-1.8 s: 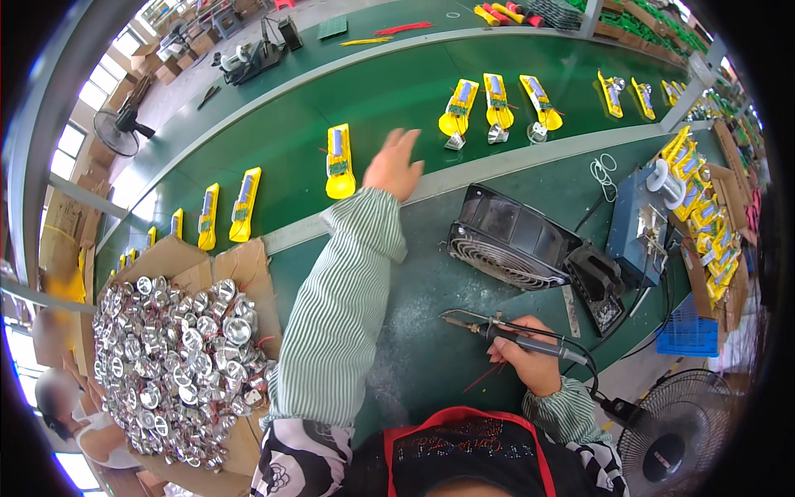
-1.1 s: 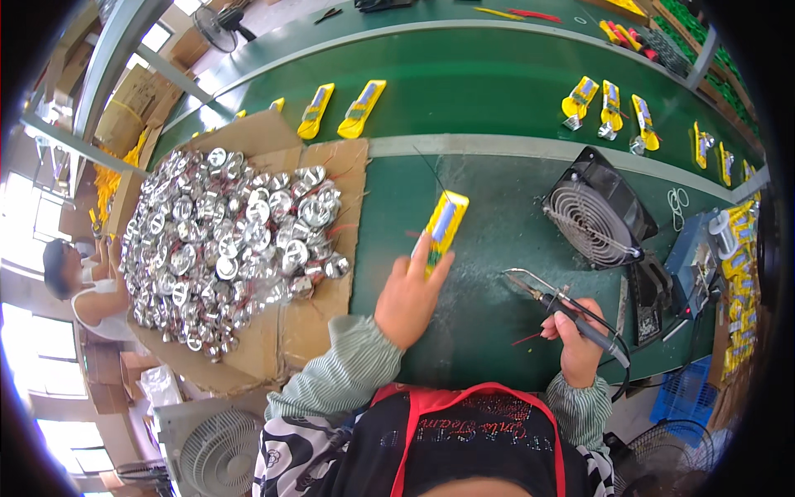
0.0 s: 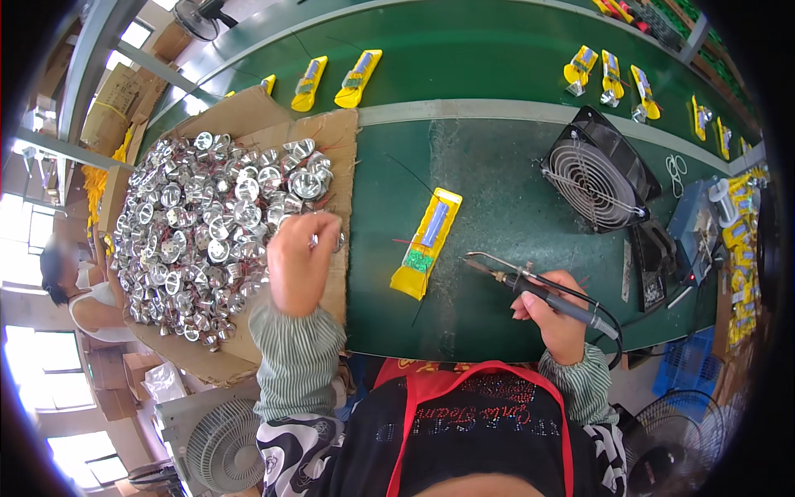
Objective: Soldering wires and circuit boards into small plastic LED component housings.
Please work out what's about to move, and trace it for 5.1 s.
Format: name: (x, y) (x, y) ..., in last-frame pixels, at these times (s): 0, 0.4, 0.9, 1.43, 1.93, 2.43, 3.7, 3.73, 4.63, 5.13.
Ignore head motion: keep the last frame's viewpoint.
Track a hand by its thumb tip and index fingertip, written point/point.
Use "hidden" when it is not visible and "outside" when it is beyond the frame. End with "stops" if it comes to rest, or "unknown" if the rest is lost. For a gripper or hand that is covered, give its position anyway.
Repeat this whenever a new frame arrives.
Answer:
grey soldering iron with solder feeder: (544, 296) (515, 293) (503, 286) (515, 290) (527, 294) (520, 294) (530, 287) (531, 290) (568, 279) (571, 274)
yellow plastic housing with circuit board: (426, 244) (426, 244) (426, 244) (426, 244) (426, 244) (426, 244) (436, 235) (433, 235) (543, 83) (566, 74)
yellow plastic housing with circuit board: (358, 78) (358, 78) (358, 78) (358, 78) (358, 78) (358, 78) (358, 78) (358, 78) (358, 78) (417, 59)
silver LED reflector with wires: (325, 240) hidden hidden hidden (388, 294) hidden hidden hidden (539, 119) (551, 101)
bunch of thin red wires: (551, 297) (570, 284) (568, 279) (570, 280) (572, 281) (571, 281) hidden hidden hidden hidden
left hand: (334, 228)/(332, 225) (403, 273)/(397, 271) (403, 275)/(398, 273) (403, 275)/(398, 272) (392, 289)/(391, 279) (400, 279)/(397, 274) (403, 280)/(400, 276) (398, 283)/(394, 278) (510, 109)/(506, 90) (410, 88)/(410, 58)
right hand: (528, 295)/(532, 284) (487, 293)/(488, 279) (476, 285)/(477, 275) unknown

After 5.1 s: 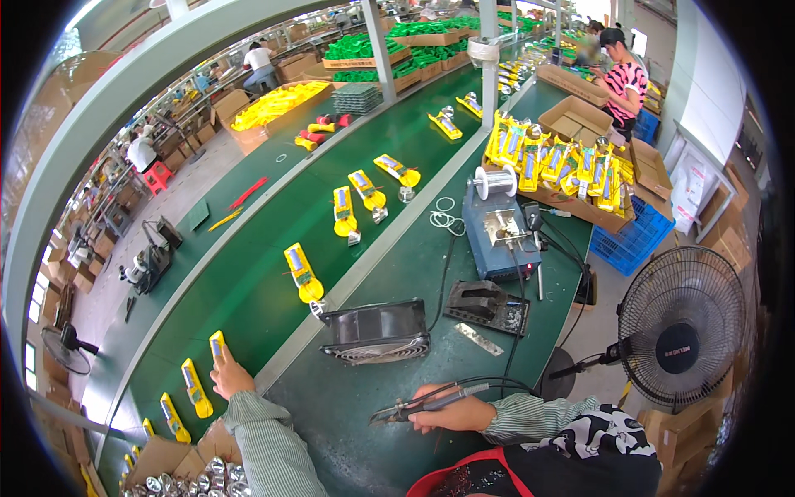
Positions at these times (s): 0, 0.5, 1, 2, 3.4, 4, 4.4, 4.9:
grey soldering iron with solder feeder: (435, 403) (444, 414) (442, 422) (420, 455) (420, 455) (424, 456) (415, 460) (414, 460)
yellow plastic housing with circuit board: (221, 357) (246, 391) (350, 469) (345, 476) stops
bunch of thin red wires: hidden hidden (431, 455) (431, 420) stops
left hand: (238, 370)/(220, 347) (259, 419)/(240, 386) outside/(333, 488) outside outside outside outside outside
right hand: (413, 421)/(412, 416) (422, 432)/(418, 424) (428, 433)/(424, 424) (407, 470)/(400, 461) (407, 469)/(402, 461) (410, 471)/(404, 462) (403, 472)/(397, 465) (403, 473)/(398, 466)

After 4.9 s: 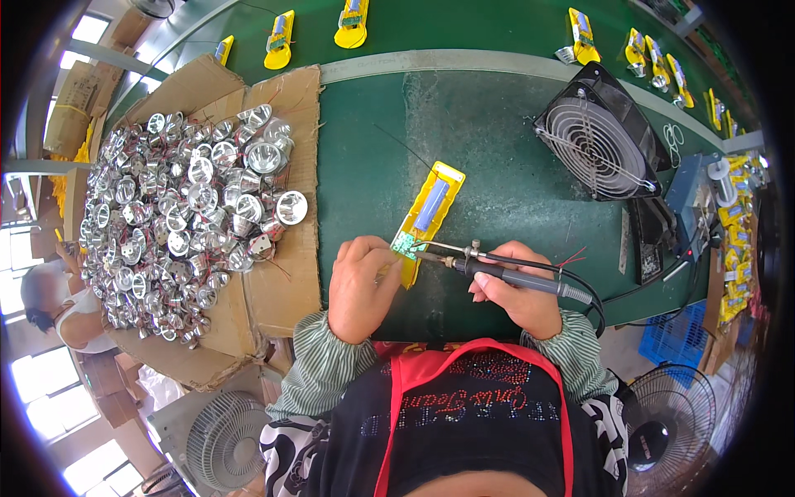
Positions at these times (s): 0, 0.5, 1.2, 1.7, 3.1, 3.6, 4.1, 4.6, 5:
grey soldering iron with solder feeder: (507, 275) (533, 270) (562, 251) (573, 246) (551, 285) (519, 279) (495, 263) (504, 262) (511, 268)
yellow plastic housing with circuit board: (426, 222) (429, 219) (478, 55) (543, 17) stops
yellow plastic housing with circuit board: (353, 20) (353, 20) (353, 20) (375, 11) (403, 212) stops
silver LED reflector with wires: hidden hidden hidden hidden (269, 236) (361, 306) (361, 315) stops
bunch of thin red wires: (571, 260) (585, 259) (530, 280) (540, 276) hidden (574, 262) stops
left hand: (395, 266)/(391, 261) (392, 265)/(387, 261) (457, 98)/(440, 77) (388, 35)/(376, 4) (292, 264)/(292, 257) (369, 252)/(364, 251) (377, 259)/(373, 254) stops
right hand: (481, 276)/(483, 263) (509, 274)/(509, 260) (542, 249)/(542, 241) (552, 239)/(553, 233) (529, 279)/(533, 265) (493, 280)/(494, 266) (467, 264)/(468, 251) (476, 264)/(477, 250) (482, 269)/(483, 254)

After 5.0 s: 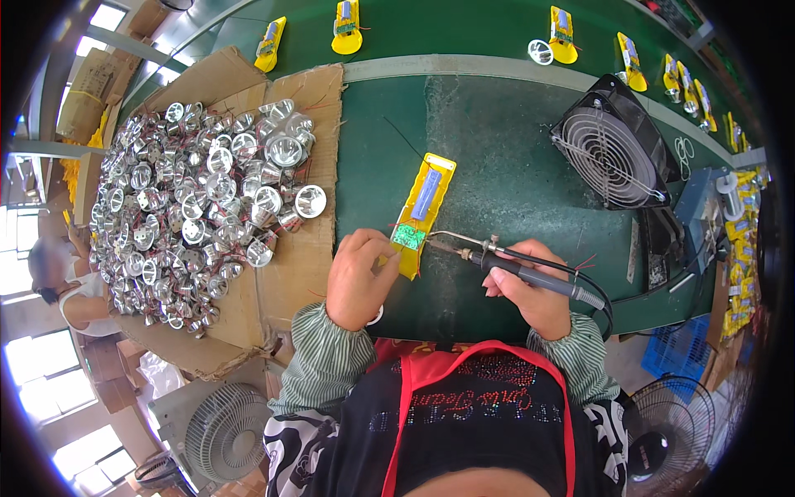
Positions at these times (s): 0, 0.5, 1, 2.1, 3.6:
grey soldering iron with solder feeder: (524, 273) (504, 263) (501, 262) (563, 242) (582, 231)
yellow plastic housing with circuit board: (421, 214) (421, 214) (421, 214) (422, 204) (516, 34)
silver LED reflector with wires: (374, 314) (373, 314) hidden hidden (501, 58)
left hand: (393, 259)/(389, 255) (393, 250)/(387, 248) (395, 251)/(390, 251) (422, 264)/(398, 239) (411, 52)/(391, 26)
right hand: (496, 273)/(497, 259) (478, 264)/(479, 250) (474, 263)/(475, 251) (548, 240)/(547, 226) (576, 225)/(574, 218)

